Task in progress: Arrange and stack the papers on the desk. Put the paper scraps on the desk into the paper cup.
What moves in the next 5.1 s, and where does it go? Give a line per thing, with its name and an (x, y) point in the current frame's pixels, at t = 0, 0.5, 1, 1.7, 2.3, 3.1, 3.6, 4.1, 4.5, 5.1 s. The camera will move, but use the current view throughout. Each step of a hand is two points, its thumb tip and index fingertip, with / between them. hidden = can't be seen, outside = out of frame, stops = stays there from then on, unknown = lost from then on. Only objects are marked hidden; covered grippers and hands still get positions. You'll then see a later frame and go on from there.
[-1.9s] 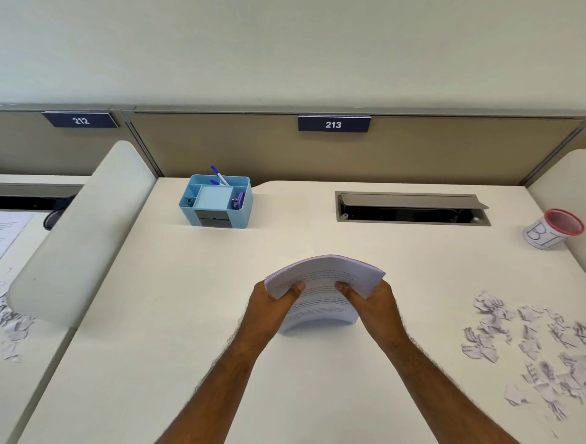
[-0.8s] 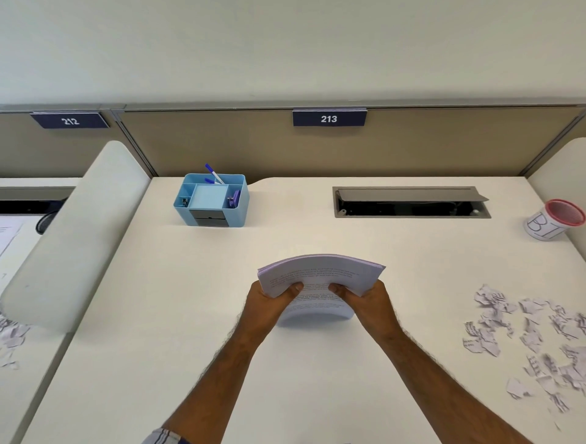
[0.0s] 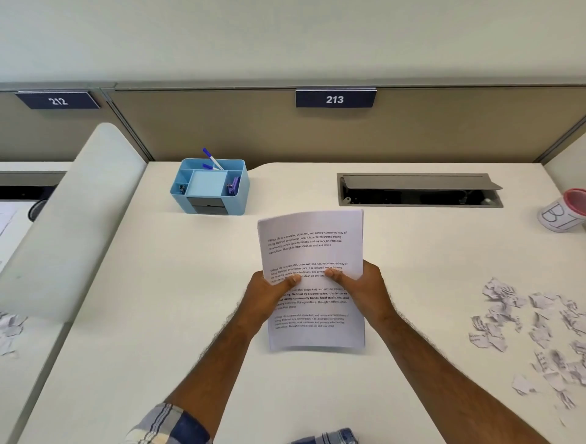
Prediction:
stack of printed papers: (313, 279) (310, 274) (298, 250) (292, 251) stops
left hand: (299, 278)/(294, 272) (298, 264)/(290, 256) (281, 241)/(269, 234) (277, 247)/(256, 235) (271, 271)/(253, 257) (307, 298)/(290, 272) (387, 304)/(359, 274) (453, 323)/(418, 290) (459, 322)/(436, 290) (484, 354)/(484, 312)
right hand: (328, 270)/(334, 264) (328, 267)/(331, 260) (312, 245)/(322, 239) (304, 259)/(326, 237) (318, 284)/(338, 261) (373, 318)/(391, 302) (460, 323)/(454, 300) (508, 336)/(504, 312) (519, 339)/(523, 318) (553, 341)/(556, 319)

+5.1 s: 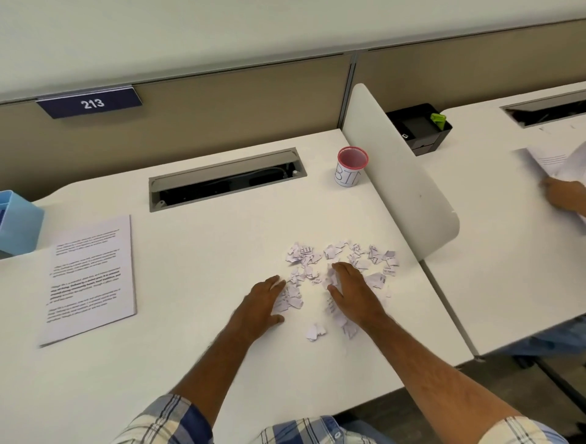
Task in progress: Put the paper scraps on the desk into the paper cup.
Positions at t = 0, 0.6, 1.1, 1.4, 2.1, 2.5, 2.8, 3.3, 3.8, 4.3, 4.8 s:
torn paper scrap: (291, 295) (291, 296) (287, 288) (290, 261) (351, 149) hidden hidden hidden hidden hidden hidden
torn paper scrap: hidden (331, 265) (335, 257) (344, 237) (357, 154) hidden hidden hidden hidden hidden hidden
torn paper scrap: hidden hidden hidden hidden hidden hidden (302, 254) (302, 254) (302, 253) (305, 239) (339, 171)
torn paper scrap: hidden hidden hidden hidden hidden hidden (337, 257) (337, 257) (333, 261) (341, 233) (352, 160)
left hand: (283, 317)/(282, 278) (283, 307)/(291, 298) (280, 291)/(279, 290) (280, 267)/(280, 267) (346, 149)/(346, 149) (343, 153)/(349, 150) (334, 169)/(333, 168) (304, 260)/(301, 245) (297, 257)/(301, 252) (301, 237)/(306, 235) (339, 173)/(343, 171)
right hand: (331, 286)/(335, 265) (341, 268)/(332, 266) (340, 259)/(332, 258) (344, 239)/(340, 238) (356, 154)/(357, 150) (364, 151)/(363, 151) (373, 174)/(367, 169) (349, 247)/(346, 235) (337, 261)/(333, 259) (342, 235)/(341, 233) (355, 164)/(355, 161)

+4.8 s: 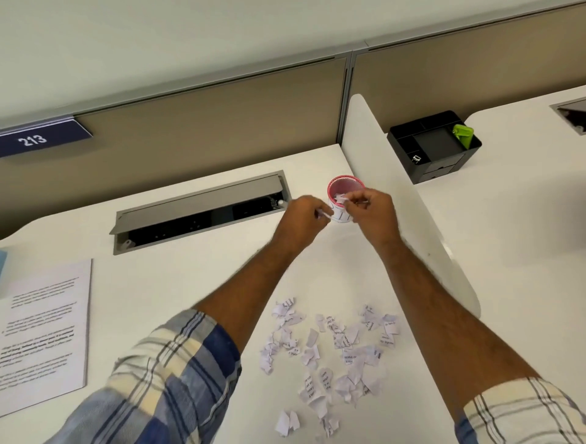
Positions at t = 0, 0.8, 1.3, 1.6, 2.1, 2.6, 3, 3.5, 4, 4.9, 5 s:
torn paper scrap: hidden hidden hidden (286, 305) (286, 314) (283, 298) (300, 246) (341, 178) hidden hidden hidden
torn paper scrap: hidden hidden (328, 324) (328, 324) (327, 326) (325, 319) (341, 248) (352, 180) hidden hidden hidden
torn paper scrap: hidden hidden hidden hidden hidden hidden (282, 300) (282, 300) (282, 300) (284, 307) (285, 312)
left hand: (324, 219)/(329, 216) (318, 198)/(326, 187) (272, 285)/(280, 275) (278, 312)/(289, 295) (276, 308)/(283, 309) (270, 297)/(277, 295) (295, 241)/(300, 239) (332, 178)/(337, 175) (319, 193)/(323, 188) (279, 314)/(284, 296) (281, 322)/(285, 299)
right hand: (346, 205)/(346, 201) (356, 185)/(358, 178) (340, 262)/(335, 253) (330, 322)/(322, 307) (335, 321)/(330, 323) (338, 309)/(328, 307) (342, 243)/(340, 238) (357, 179)/(357, 173) (355, 193)/(355, 188) (371, 323)/(359, 306) (376, 328)/(360, 311)

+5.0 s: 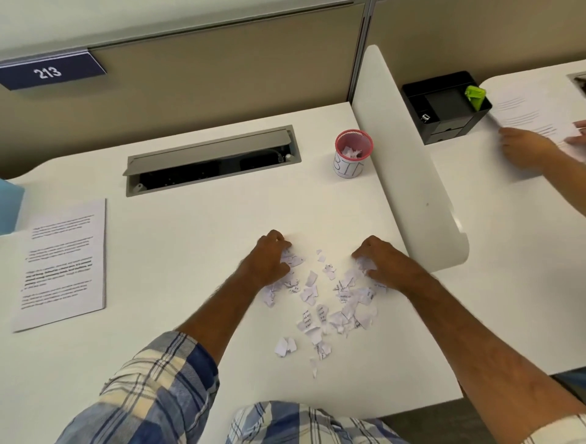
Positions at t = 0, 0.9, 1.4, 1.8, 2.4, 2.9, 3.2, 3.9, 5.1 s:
torn paper scrap: (287, 255) (285, 258) (304, 194) (345, 136) hidden hidden hidden hidden hidden
torn paper scrap: (363, 264) (358, 258) (356, 196) (364, 140) hidden hidden hidden hidden hidden
torn paper scrap: hidden hidden (270, 294) (270, 294) (270, 294) (270, 294) (270, 294) (270, 293) (295, 214)
torn paper scrap: hidden hidden hidden hidden hidden (330, 269) (330, 269) (325, 277) (337, 214)
left hand: (283, 264)/(288, 245) (278, 258)/(276, 258) (306, 195)/(302, 199) (340, 142)/(340, 142) (336, 145)/(339, 138) (290, 218)/(291, 211) (275, 270)/(275, 253) (269, 301)/(271, 295) (298, 213)/(297, 213)
right hand: (371, 274)/(357, 259) (365, 260)/(360, 256) (358, 197)/(360, 194) (365, 146)/(372, 134) (367, 138)/(370, 130) (352, 201)/(347, 195) (339, 257)/(331, 244) (330, 277)/(326, 274) (340, 209)/(334, 205)

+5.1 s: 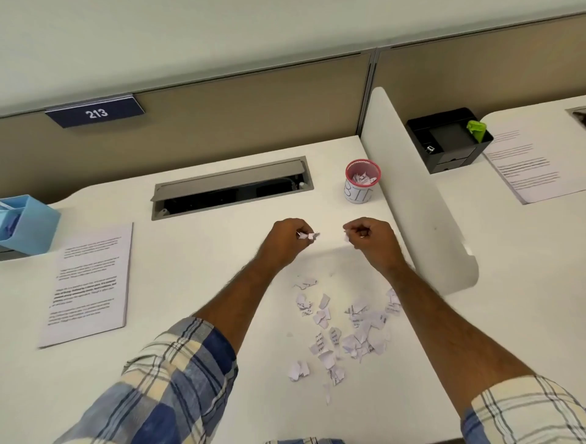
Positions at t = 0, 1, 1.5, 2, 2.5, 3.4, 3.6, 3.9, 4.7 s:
torn paper scrap: (306, 283) (306, 283) (306, 283) (303, 285) (303, 300) (316, 238) (329, 209) (351, 171) hidden
torn paper scrap: (394, 301) (394, 301) (394, 301) (393, 298) (389, 306) (366, 232) (363, 199) (367, 167) hidden
left hand: (312, 235)/(310, 235) (338, 180)/(343, 175) (304, 257)/(305, 248) (288, 300)/(303, 282) (298, 306)/(300, 306) (313, 236)/(314, 238) (325, 207)/(327, 209) (346, 171)/(345, 171) (339, 194)/(342, 188)
right hand: (352, 232)/(346, 228) (371, 177)/(372, 172) (377, 250)/(372, 241) (406, 305)/(384, 286) (386, 312)/(385, 312) (362, 230)/(366, 231) (363, 198)/(365, 198) (367, 165)/(369, 164) (368, 185)/(367, 180)

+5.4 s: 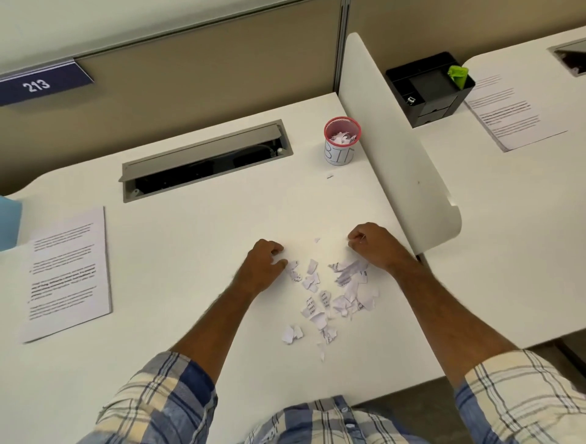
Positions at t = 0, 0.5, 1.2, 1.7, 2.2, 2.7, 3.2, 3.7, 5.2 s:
torn paper scrap: (293, 270) (296, 278) (292, 278) (281, 263) (300, 213) (330, 126) hidden hidden hidden
large torn paper scrap: (351, 269) (343, 273) (341, 275) (343, 268) (341, 199) (344, 130) stops
left hand: (284, 262)/(280, 251) (298, 284)/(294, 274) (287, 278)/(282, 281) (280, 264)/(278, 269) (302, 209)/(298, 215) (324, 130)/(327, 130) (317, 138)/(323, 132) (278, 210)/(278, 204) (308, 285)/(313, 274)
right hand: (352, 245)/(350, 244) (346, 280)/(343, 271) (348, 281)/(342, 275) (347, 269)/(346, 268) (346, 200)/(349, 202) (347, 128)/(348, 126) (354, 129)/(350, 124) (352, 181)/(350, 178) (322, 303)/(316, 290)

